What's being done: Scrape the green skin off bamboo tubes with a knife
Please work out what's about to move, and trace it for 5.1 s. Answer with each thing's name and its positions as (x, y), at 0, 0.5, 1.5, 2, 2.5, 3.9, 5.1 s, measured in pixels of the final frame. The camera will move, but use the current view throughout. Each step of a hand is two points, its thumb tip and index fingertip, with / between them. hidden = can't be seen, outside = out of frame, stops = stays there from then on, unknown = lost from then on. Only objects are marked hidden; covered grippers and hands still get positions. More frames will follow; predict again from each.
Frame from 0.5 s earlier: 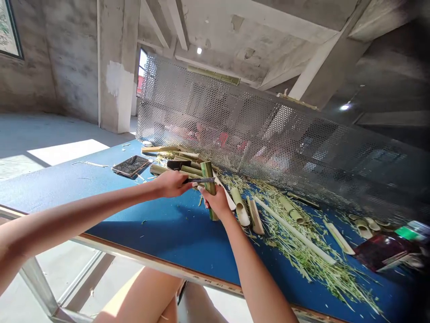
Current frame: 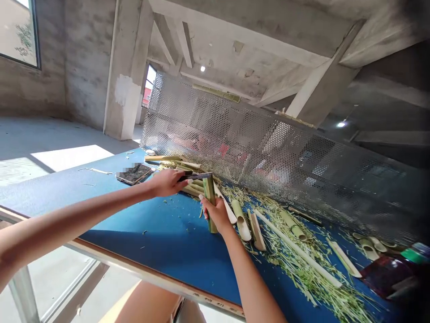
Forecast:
short green bamboo piece: (211, 203) (199, 206) (211, 207) (211, 205) (204, 208) (217, 202) (221, 200)
yellow and black utility knife: (183, 179) (166, 152) (184, 186) (186, 187) hidden (193, 164) (198, 152)
left hand: (188, 181)/(179, 183) (184, 158)/(177, 165) (186, 182)/(176, 184) (191, 188)/(181, 188) unknown
right hand: (199, 197)/(203, 206) (193, 204)/(202, 214) (200, 196)/(201, 203) (209, 193)/(205, 203) (199, 196)/(199, 207) (211, 201)/(213, 204) (211, 198)/(215, 203)

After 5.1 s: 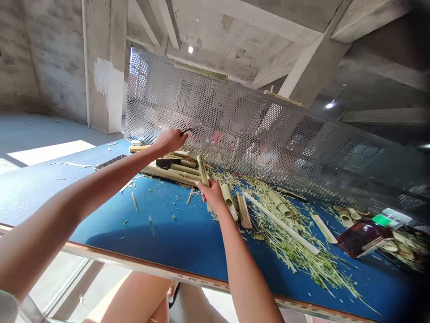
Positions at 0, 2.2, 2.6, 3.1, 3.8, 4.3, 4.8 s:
short green bamboo piece: (205, 182) (203, 183) (201, 182) (201, 183) (193, 183) (201, 184) (200, 186)
yellow and black utility knife: (180, 134) (169, 130) (182, 179) (179, 149) (167, 137) (182, 182) (167, 137)
left hand: (187, 130)/(177, 138) (177, 128)/(166, 136) (190, 185)/(179, 182) (184, 150)/(174, 154) (176, 140)/(167, 148) (188, 188)/(178, 186) (175, 133)/(165, 140)

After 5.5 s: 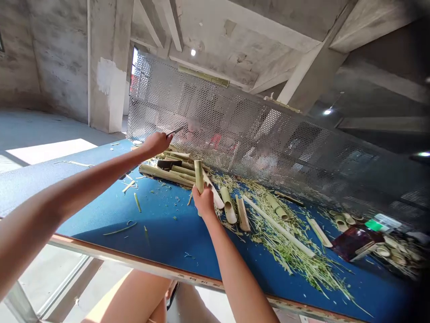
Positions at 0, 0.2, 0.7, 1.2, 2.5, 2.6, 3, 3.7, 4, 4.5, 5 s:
short green bamboo piece: (200, 187) (205, 186) (206, 187) (209, 187) (209, 185) (208, 184) (211, 185) (209, 187) (210, 185) (203, 184) (212, 186)
yellow and black utility knife: (167, 136) (180, 165) (185, 180) (180, 144) (191, 183) (191, 172) (187, 163) (177, 155) (190, 184) (171, 147) (195, 180)
left hand: (180, 141)/(171, 149) (185, 163)/(175, 168) (190, 186)/(182, 183) (186, 145)/(176, 150) (198, 186)/(187, 186) (195, 170)/(184, 172) (191, 164)/(182, 165) (183, 155)/(174, 159) (196, 187)/(185, 187) (182, 151)/(174, 158) (201, 184)/(191, 183)
right hand: (197, 186)/(198, 191) (197, 184)/(201, 190) (199, 185)/(200, 188) (200, 182)/(202, 191) (204, 184)/(204, 188) (203, 184)/(204, 187) (204, 182)/(204, 187) (201, 184)/(202, 187) (204, 186)/(203, 188) (203, 186)/(203, 187) (206, 183)/(205, 189)

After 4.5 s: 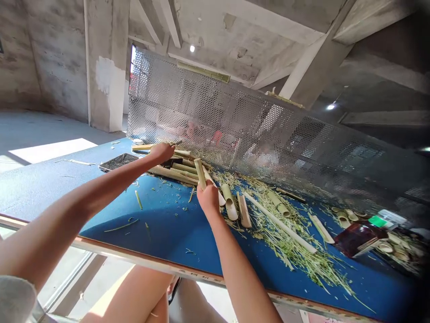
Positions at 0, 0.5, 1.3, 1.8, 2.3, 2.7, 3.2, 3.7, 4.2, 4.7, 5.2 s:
short green bamboo piece: (203, 183) (211, 185) (210, 187) (212, 181) (208, 182) (218, 188) (218, 184) (218, 187) (215, 179) (215, 185) (213, 186)
yellow and black utility knife: (170, 146) (195, 180) (190, 166) (198, 177) (188, 138) (203, 179) (191, 149) (201, 179) (185, 135) (199, 176) (196, 179)
left hand: (181, 151)/(173, 158) (201, 183)/(190, 183) (199, 167)/(190, 170) (204, 179)/(195, 178) (202, 141)/(191, 149) (210, 181)/(200, 178) (197, 149)/(187, 153) (207, 182)/(198, 180) (199, 137)/(188, 146) (206, 180)/(198, 177) (203, 182)/(195, 180)
right hand: (202, 185)/(203, 187) (206, 182)/(205, 189) (207, 180)/(206, 189) (209, 181)/(211, 187) (208, 179)/(206, 186) (212, 181)/(210, 188) (214, 179)/(215, 185) (210, 181)/(210, 185) (213, 178)/(211, 184) (207, 178)/(210, 187) (205, 182)/(206, 188)

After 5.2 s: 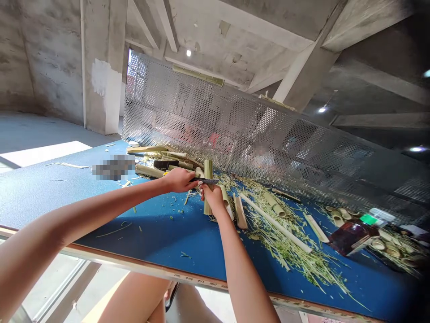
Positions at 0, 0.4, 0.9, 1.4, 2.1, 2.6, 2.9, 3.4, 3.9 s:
short green bamboo piece: (208, 187) (210, 188) (208, 188) (216, 189) (215, 188) (206, 192) (191, 199) (187, 209) hidden
yellow and black utility knife: (192, 179) (194, 175) (189, 174) (203, 175) (198, 174) (170, 146) (162, 178) (189, 169) (237, 217)
left hand: (199, 182)/(190, 181) (199, 172)/(189, 174) (197, 175)/(187, 176) (210, 180)/(200, 177) (206, 177)/(193, 176) (177, 146)/(169, 152) (173, 173)/(170, 174) (195, 173)/(193, 174) unknown
right hand: (200, 182)/(201, 188) (201, 187)/(203, 193) (200, 184)/(202, 187) (209, 185)/(210, 189) (207, 184)/(207, 188) (199, 182)/(200, 187) (182, 187)/(190, 196) (180, 176)/(181, 182) (230, 199)/(231, 206)

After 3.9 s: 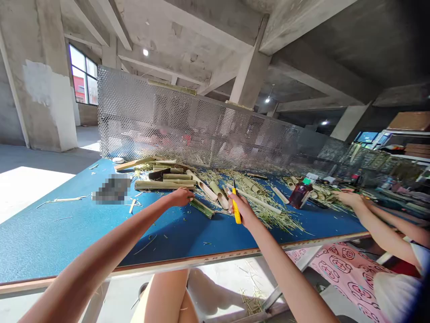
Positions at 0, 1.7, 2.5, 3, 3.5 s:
short green bamboo piece: hidden (186, 218) (188, 200) (166, 196) (201, 183)
yellow and black utility knife: (236, 204) (212, 193) (215, 188) (203, 191) hidden
right hand: (228, 192)/(229, 197) (210, 182)/(207, 192) (216, 186)/(212, 184) (199, 184)/(199, 191) unknown

